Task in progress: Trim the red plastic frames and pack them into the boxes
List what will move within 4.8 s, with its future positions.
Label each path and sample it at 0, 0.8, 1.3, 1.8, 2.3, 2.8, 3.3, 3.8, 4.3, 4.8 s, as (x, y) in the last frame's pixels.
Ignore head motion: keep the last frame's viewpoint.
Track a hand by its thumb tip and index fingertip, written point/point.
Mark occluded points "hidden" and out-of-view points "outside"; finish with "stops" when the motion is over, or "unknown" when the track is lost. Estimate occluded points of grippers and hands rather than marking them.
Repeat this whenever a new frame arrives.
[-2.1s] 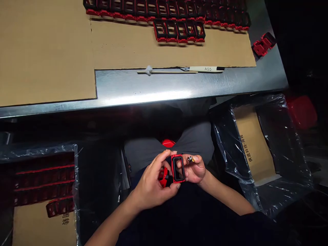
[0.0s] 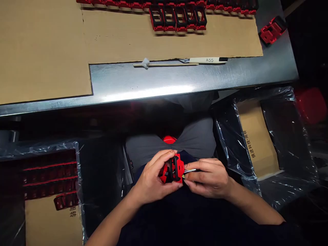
red and black plastic frame: (177, 167) (177, 167) (172, 166) (159, 168) (169, 169) (170, 174) (171, 175) (170, 176) (170, 175) (166, 173)
red and black plastic frame: (165, 174) (165, 171) (160, 170) (150, 180) (160, 176) (161, 179) (162, 181) (162, 182) (161, 180) (159, 181)
small yellow-handled metal nippers: (189, 172) (188, 173) (182, 169) (210, 69) stops
left hand: (179, 180)/(177, 152) (183, 184)/(177, 152) (177, 184)/(169, 151) (168, 188)/(151, 154) (175, 180)/(162, 159) (177, 185)/(164, 161) (177, 185)/(167, 165) (178, 187)/(167, 164) (179, 187)/(165, 162) (174, 195)/(159, 155)
right hand: (186, 179)/(186, 179) (185, 182)/(184, 180) (184, 175)/(182, 176) (208, 72)/(212, 64) (171, 168)/(165, 167) (177, 171)/(168, 176) (174, 172)/(168, 177) (176, 174)/(169, 179) (176, 172)/(173, 178) (168, 173)/(175, 175)

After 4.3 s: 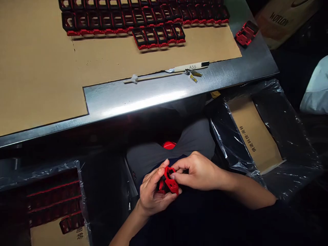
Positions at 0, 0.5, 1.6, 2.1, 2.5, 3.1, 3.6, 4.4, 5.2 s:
red and black plastic frame: (171, 180) (168, 179) (163, 177) (90, 231) outside (54, 230) stops
red and black plastic frame: (161, 187) (159, 188) (155, 188) (155, 177) (155, 169) (156, 157) (171, 168) (167, 167) (169, 160)
left hand: (180, 191)/(162, 168) (176, 200)/(157, 163) (172, 196)/(156, 166) unknown
right hand: (175, 176)/(173, 183) (168, 179)/(175, 180) (161, 182)/(163, 174) (151, 168)/(156, 164) (155, 166)/(159, 163) (159, 165)/(158, 156) (166, 159)/(156, 151) (175, 166)/(166, 161) (170, 169)/(169, 169)

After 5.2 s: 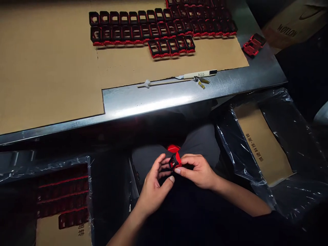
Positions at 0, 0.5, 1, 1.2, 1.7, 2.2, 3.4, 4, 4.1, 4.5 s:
red and black plastic frame: (175, 162) (172, 170) (174, 168) (173, 168) (177, 170) (177, 171) (169, 168) (164, 169) (167, 170) (175, 171)
small yellow-handled metal nippers: (201, 81) (201, 81) (201, 81) (201, 81) (201, 81) (201, 81) (201, 81) (203, 83) (202, 83) (190, 166)
left hand: (171, 175)/(165, 153) (181, 175)/(169, 154) (177, 177)/(167, 154) (176, 176)/(167, 155) (176, 177)/(161, 158) (180, 181)/(162, 154) (167, 181)/(171, 158) (170, 177)/(156, 155) (170, 176)/(160, 155) (174, 180)/(170, 155)
right hand: (175, 170)/(174, 170) (175, 171)/(171, 174) (181, 165)/(175, 164) (179, 167)/(174, 164) (179, 168)/(177, 169) (182, 164)/(176, 169) (172, 175)/(166, 175) (199, 89)/(209, 76) (199, 86)/(206, 79) (195, 168)/(189, 166)

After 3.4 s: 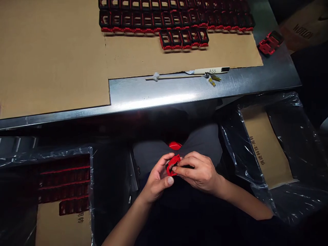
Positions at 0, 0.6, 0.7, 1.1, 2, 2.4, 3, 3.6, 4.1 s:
red and black plastic frame: (173, 165) (169, 165) (171, 167) (179, 169) (182, 168) (175, 167) (160, 175) (165, 172) (168, 173)
small yellow-handled metal nippers: (212, 79) (214, 80) (213, 80) (196, 165) (193, 174) (186, 161) (203, 81) stops
left hand: (172, 178)/(175, 155) (173, 174)/(162, 150) (174, 173)/(166, 151) (177, 177)/(176, 152) (183, 179)/(180, 152) (180, 180)/(172, 153) (171, 186)/(154, 157) (176, 188)/(163, 158) (177, 192)/(168, 158)
right hand: (176, 173)/(170, 171) (209, 86)/(221, 73) (209, 83)/(217, 76) (200, 167)/(195, 164) (194, 182)/(189, 181) (193, 165)/(191, 165) (203, 104)/(205, 95) (172, 177)/(164, 167) (172, 177)/(170, 166)

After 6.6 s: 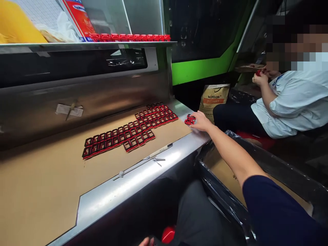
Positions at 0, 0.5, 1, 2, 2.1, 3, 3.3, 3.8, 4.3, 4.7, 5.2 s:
red and black plastic frame: (189, 122) (191, 122) (163, 186) outside outside outside outside outside outside outside outside
red and black plastic frame: (192, 118) (194, 118) (171, 188) outside outside outside outside outside outside outside outside
right hand: (193, 127)/(192, 120) (190, 124)/(192, 121) (171, 186)/(169, 176) outside outside outside outside outside outside outside outside

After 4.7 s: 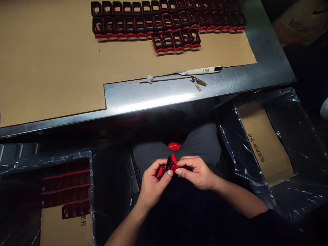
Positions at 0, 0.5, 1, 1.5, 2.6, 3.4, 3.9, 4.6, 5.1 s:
red and black plastic frame: (160, 173) (160, 175) (163, 176) (164, 179) (161, 179) (161, 177) (160, 182) (161, 177) (158, 170)
left hand: (172, 169)/(171, 163) (172, 172)/(166, 156) (177, 176)/(167, 152) (175, 178)/(166, 154) (174, 182)/(159, 152) (172, 176)/(169, 158) (175, 179)/(172, 170) (173, 173)/(170, 168) (173, 170)/(163, 149)
right hand: (175, 171)/(173, 172) (175, 169)/(168, 169) (176, 169)/(169, 169) (182, 163)/(176, 162) (179, 160)/(181, 168) (179, 167)/(180, 167) (181, 164)/(176, 164) (184, 164)/(182, 166) (187, 146)/(180, 145)

